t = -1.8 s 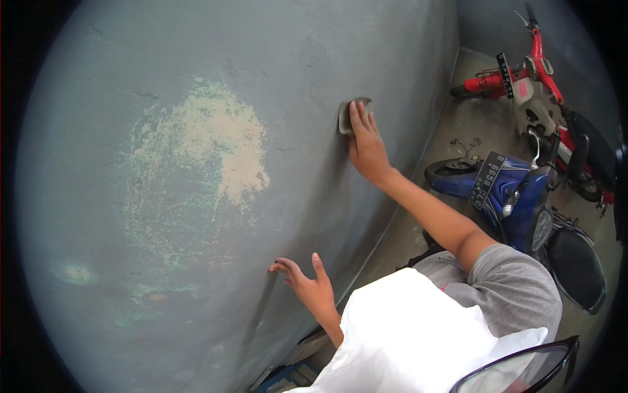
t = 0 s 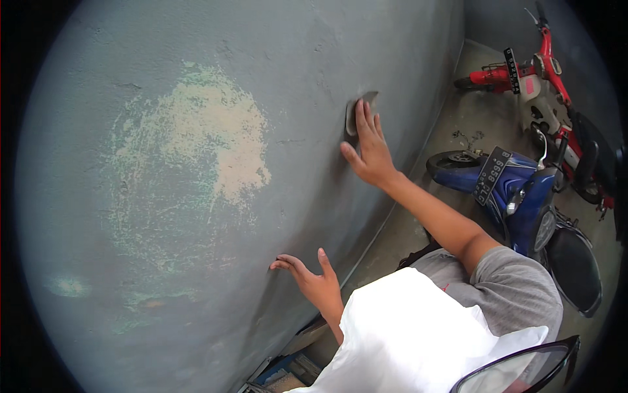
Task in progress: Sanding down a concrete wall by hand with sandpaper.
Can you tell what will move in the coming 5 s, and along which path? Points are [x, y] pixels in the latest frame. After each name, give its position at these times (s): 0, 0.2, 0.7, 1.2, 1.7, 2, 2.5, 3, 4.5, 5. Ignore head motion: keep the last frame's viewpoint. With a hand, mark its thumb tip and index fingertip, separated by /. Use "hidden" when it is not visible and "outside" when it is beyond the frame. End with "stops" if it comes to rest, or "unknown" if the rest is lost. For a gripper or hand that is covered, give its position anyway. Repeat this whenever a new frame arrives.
gray piece of sandpaper: [360, 112] [363, 88] [362, 106] [360, 102] [358, 99] [360, 117] [363, 100] [369, 99] [363, 100] [359, 116]
right hand: [343, 140]/[362, 100] [340, 125]/[364, 83] [339, 145]/[361, 100] unknown

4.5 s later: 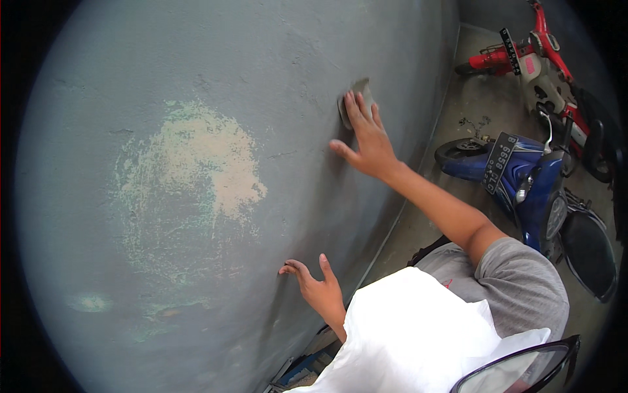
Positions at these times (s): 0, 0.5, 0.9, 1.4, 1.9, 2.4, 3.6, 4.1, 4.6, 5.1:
gray piece of sandpaper: [354, 103] [352, 120] [352, 120] [354, 90] [354, 104] [353, 117] [355, 113] [314, 103] [310, 99] [305, 81]
right hand: [331, 150]/[351, 98] [331, 157]/[349, 108] [332, 153]/[351, 106] [329, 134]/[351, 85] unknown

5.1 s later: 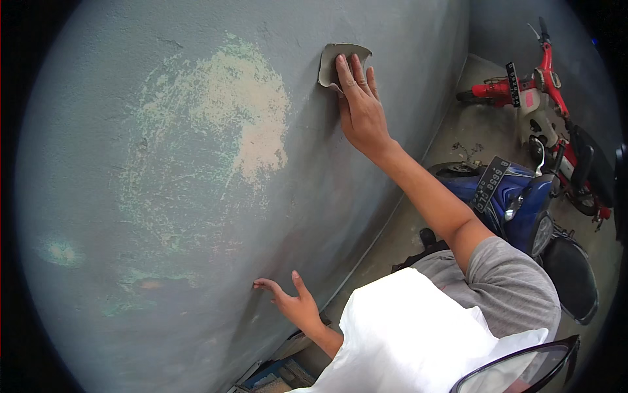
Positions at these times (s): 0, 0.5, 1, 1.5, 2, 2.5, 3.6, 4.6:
gray piece of sandpaper: [342, 67] [344, 83] [340, 98] [340, 78] [346, 72] [348, 76] [347, 70] [353, 49]
right hand: [347, 100]/[343, 62] [345, 113]/[340, 76] [347, 118]/[338, 84] [345, 106]/[336, 72] [346, 107]/[341, 73] [351, 99]/[347, 65] [350, 98]/[345, 64] [354, 80]/[347, 46]

